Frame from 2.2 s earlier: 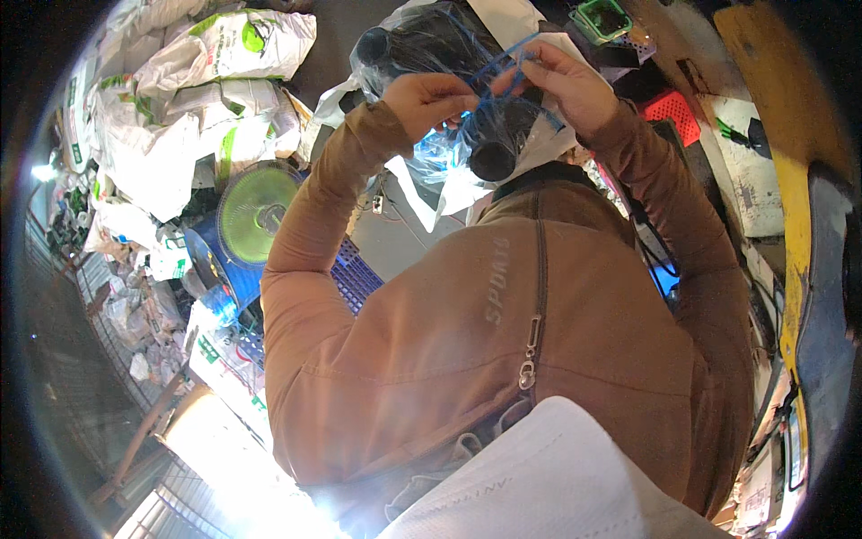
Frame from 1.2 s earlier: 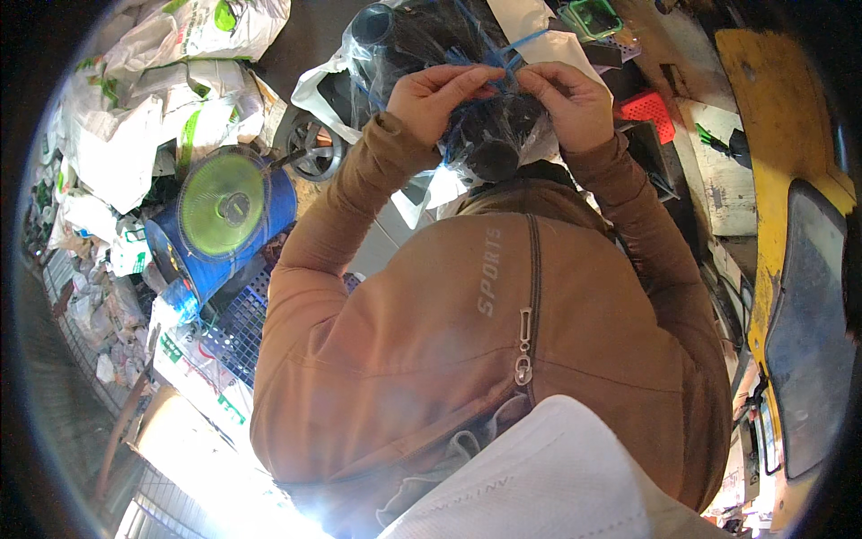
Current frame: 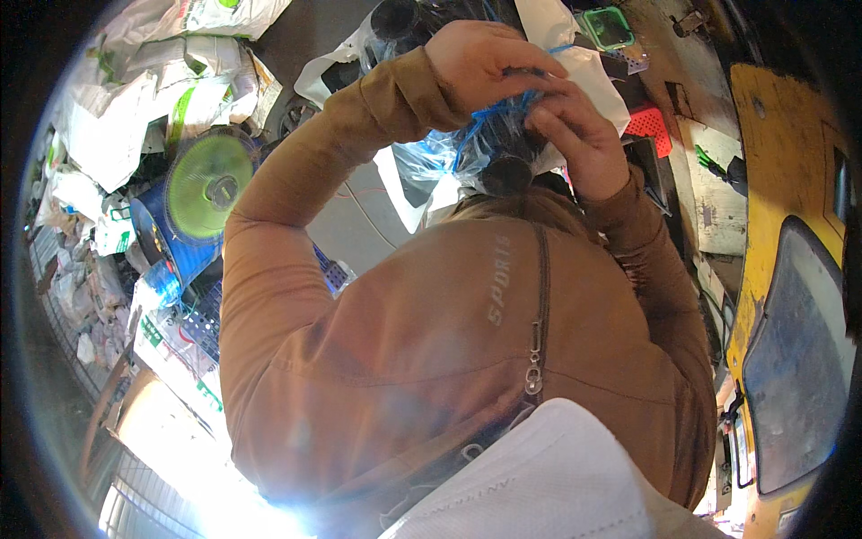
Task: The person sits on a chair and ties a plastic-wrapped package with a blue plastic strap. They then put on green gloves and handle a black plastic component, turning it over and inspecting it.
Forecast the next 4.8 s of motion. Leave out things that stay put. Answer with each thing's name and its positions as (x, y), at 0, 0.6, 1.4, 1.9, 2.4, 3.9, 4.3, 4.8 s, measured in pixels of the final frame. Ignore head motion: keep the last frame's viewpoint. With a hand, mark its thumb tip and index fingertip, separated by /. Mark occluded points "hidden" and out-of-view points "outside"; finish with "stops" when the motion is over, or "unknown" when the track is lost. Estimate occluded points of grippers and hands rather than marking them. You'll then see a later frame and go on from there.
blue plastic strap: (509, 102) (519, 66) (522, 80) (512, 116) (515, 127) (495, 75) (502, 66) (504, 78)
left hand: (536, 88)/(552, 76) (519, 102)/(507, 87) (517, 107)/(506, 122) (495, 123)/(477, 127) (474, 122)/(469, 131) (497, 106)/(501, 110) (501, 93)/(500, 79) (491, 99)/(493, 92)
right hand: (538, 114)/(532, 109) (519, 95)/(514, 84) (539, 117)/(555, 109) (546, 119)/(570, 110) (556, 131)/(571, 120) (522, 98)/(513, 87) (518, 78)/(514, 74) (533, 66)/(532, 56)

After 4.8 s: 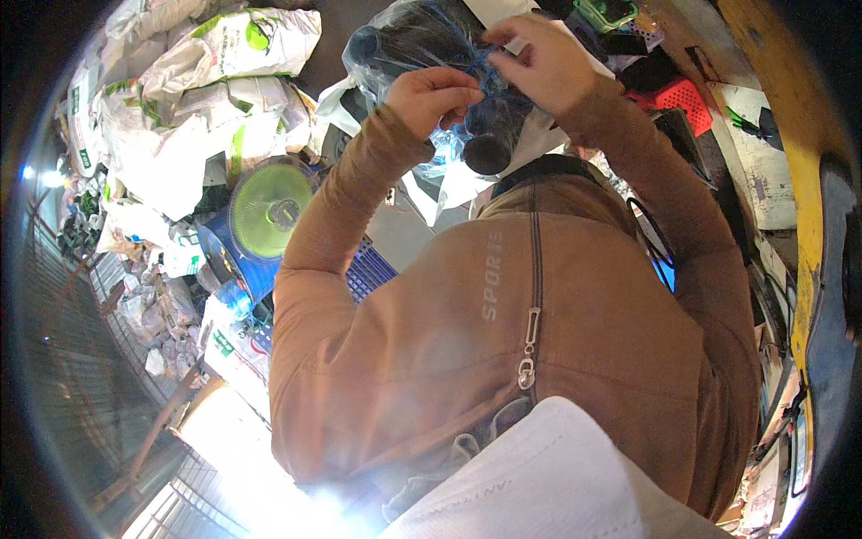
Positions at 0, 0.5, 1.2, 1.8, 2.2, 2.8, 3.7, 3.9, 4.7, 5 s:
white sack of plastic-wrapped parts: (431, 67) (431, 67) (431, 67) (431, 67) (431, 67) (497, 119) (451, 58) (439, 63) (492, 41) (513, 43)
blue plastic strap: (485, 74) (477, 74) (486, 79) (494, 94) (501, 80) stops
left hand: (471, 95)/(475, 89) (473, 101)/(479, 104) (459, 96)/(476, 108) (458, 99)/(470, 108) (379, 148)/(367, 140) (387, 170)/(364, 148) (328, 62)/(327, 62) (326, 76)/(319, 78) (395, 89)/(358, 85) (396, 90)/(373, 77)
right hand: (491, 55)/(491, 47) (501, 113)/(489, 96) (526, 106)/(519, 88) (543, 112)/(525, 89) (586, 45)/(585, 23) (662, 84)/(638, 87) (531, 6)/outside (506, 24)/(515, 7) (624, 6)/(636, 3) (637, 55)/(650, 44)

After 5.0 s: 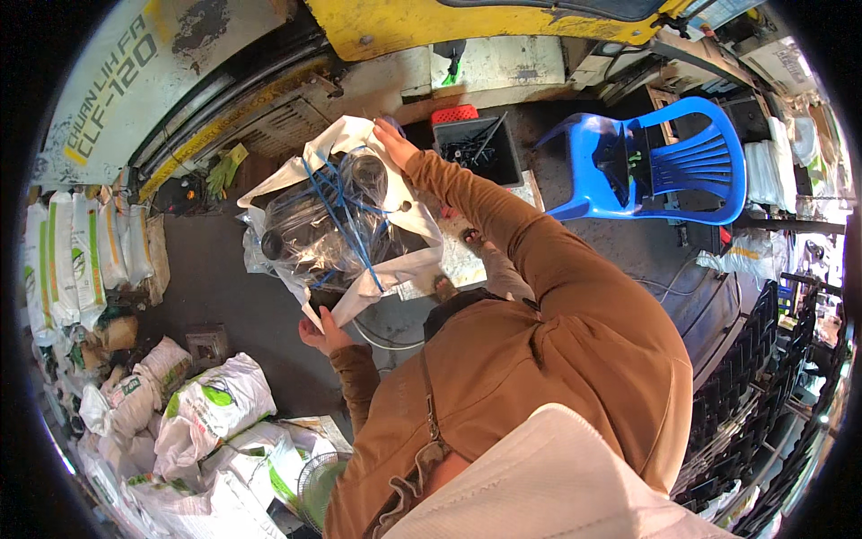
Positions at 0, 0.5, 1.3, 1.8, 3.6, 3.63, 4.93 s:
white sack of plastic-wrapped parts: (343, 216) (346, 221) (344, 233) stops
black plastic horn-shaped part: (613, 164) (613, 164) (613, 164) (607, 162) (451, 272) stops
black plastic horn-shaped part: (636, 151) (636, 151) (633, 157) (656, 151) (496, 240) stops
green work glove: (633, 162) (633, 162) (633, 162) (633, 162) (626, 201) (627, 202) (644, 33)
green work glove: hidden hidden (669, 153) (669, 153) (637, 216) (640, 216) hidden
left hand: (320, 306)/(303, 318) (302, 310)/(290, 330) (598, 201)/(585, 193) (596, 168)/(591, 155) (516, 303)/(512, 303) (512, 300)/(508, 300) (521, 216)/(524, 217)
right hand: (374, 129)/(377, 120) (453, 193)/(447, 171) (634, 181)/(633, 183) (665, 178)/(668, 181) (621, 194)/(615, 186) (623, 193)/(616, 189) (628, 4)/(622, 2)

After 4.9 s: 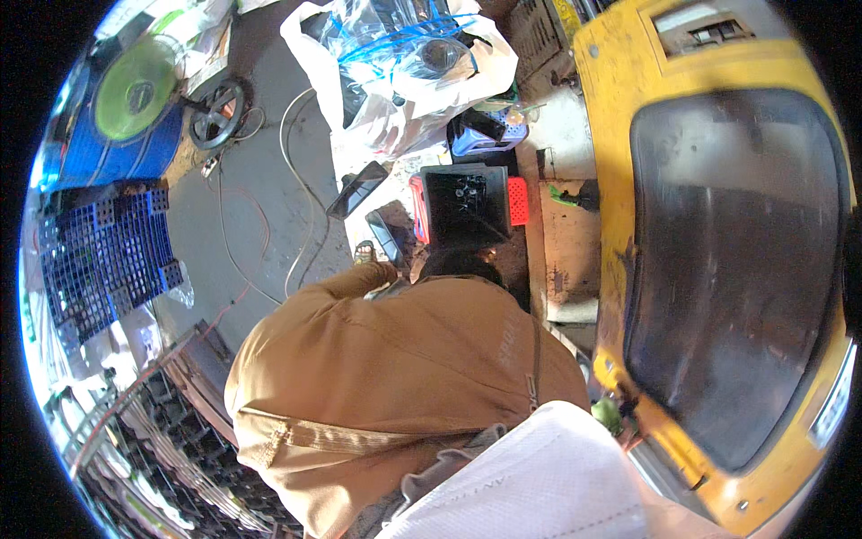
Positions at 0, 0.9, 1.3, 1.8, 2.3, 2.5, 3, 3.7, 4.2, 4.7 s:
black plastic horn-shaped part: hidden hidden hidden hidden (785, 324) (795, 321) (782, 333) (505, 251) (469, 224) (469, 224)
yellow sliding machine door with window: (727, 263) (660, 128) (654, 171) (660, 310) (660, 310) (660, 310) (660, 310) (660, 310) (660, 310) (635, 203)
green work glove: (606, 415) (628, 265) (645, 214) (688, 329) (752, 308) (756, 299) (753, 322) (549, 294) (593, 245) (652, 196)
green work glove: hidden (671, 292) (682, 225) (695, 292) hidden hidden hidden hidden (595, 225) hidden
left hand: (406, 261)/(406, 265) (448, 312)/(446, 310) (450, 301)/(451, 300) (400, 291)/(389, 277) (367, 283)/(351, 270) (375, 277)/(360, 263) (389, 278)/(373, 262) (392, 288)/(376, 275) (384, 291)/(369, 279) (389, 283)/(375, 272)
right hand: (638, 401)/(641, 396) (672, 247)/(678, 220) (684, 207)/(697, 185) (708, 316)/(707, 312) (773, 301)/(773, 305) (776, 293)/(778, 296) (776, 319)/(776, 325) (545, 267)/(555, 248) (602, 221)/(621, 218) (687, 141)/(699, 135)

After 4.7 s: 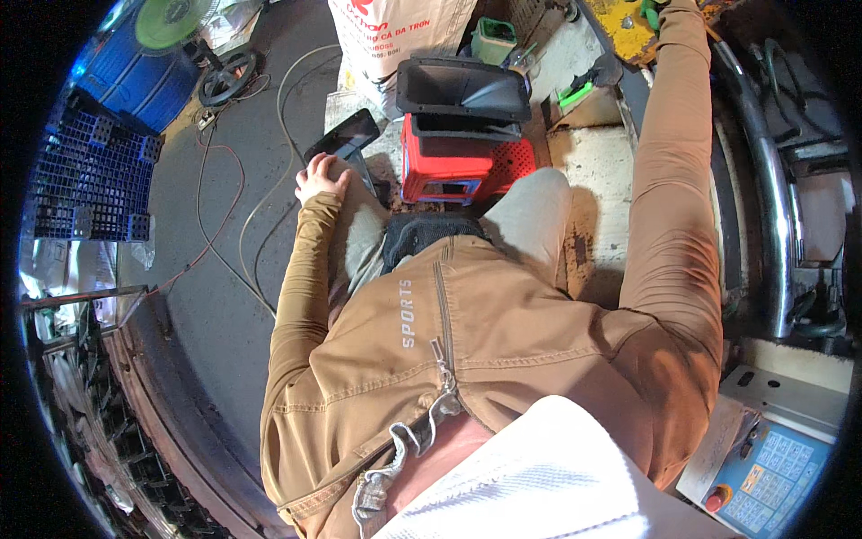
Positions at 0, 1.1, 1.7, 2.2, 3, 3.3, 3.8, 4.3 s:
yellow sliding machine door with window: (640, 20) (774, 235) (749, 181) stops
green work glove: (652, 13) (719, 350) (596, 172) (471, 100) (478, 96) (461, 126) (455, 141) (454, 140)
green work glove: hidden (716, 402) (618, 189) (510, 106) (501, 101) stops
left hand: (349, 176)/(333, 160) (335, 175)/(319, 158) (344, 187)/(324, 166) (341, 175)/(326, 164) (497, 148)/(479, 108) (440, 116)/(437, 114) (449, 145)/(442, 143) (475, 173)/(473, 169)
right hand: outside (746, 412)/(762, 401) (634, 146)/(625, 128) (513, 81)/(512, 80) (459, 70)/(462, 72) (501, 103)/(486, 116) (470, 141)/(474, 133) (477, 147)/(468, 144)

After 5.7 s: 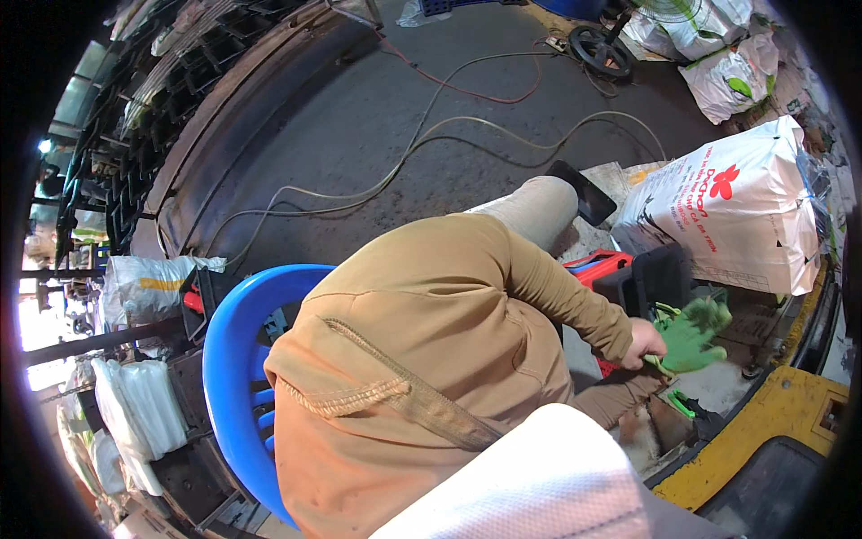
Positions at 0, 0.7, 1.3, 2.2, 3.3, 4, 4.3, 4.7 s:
black plastic horn-shaped part: (663, 276) (663, 276) (677, 309) (707, 365) stops
green work glove: (665, 341) (665, 341) (699, 328) (641, 323) (627, 318) (677, 356) (699, 315) (716, 318)
left hand: (642, 366)/(653, 355) (629, 266)/(637, 266) (662, 262)/(667, 258) (641, 314)/(645, 305) (626, 315)/(623, 313) (690, 363)/(695, 379) (706, 329)/(727, 324) (728, 295)/(744, 304)
right hand: (693, 365)/(711, 339) (720, 405)/(731, 392) (689, 360)/(697, 348) (651, 342)/(655, 340) (634, 317)/(632, 317) (618, 308)/(624, 311) (638, 324)/(640, 335) (665, 327)/(681, 325)

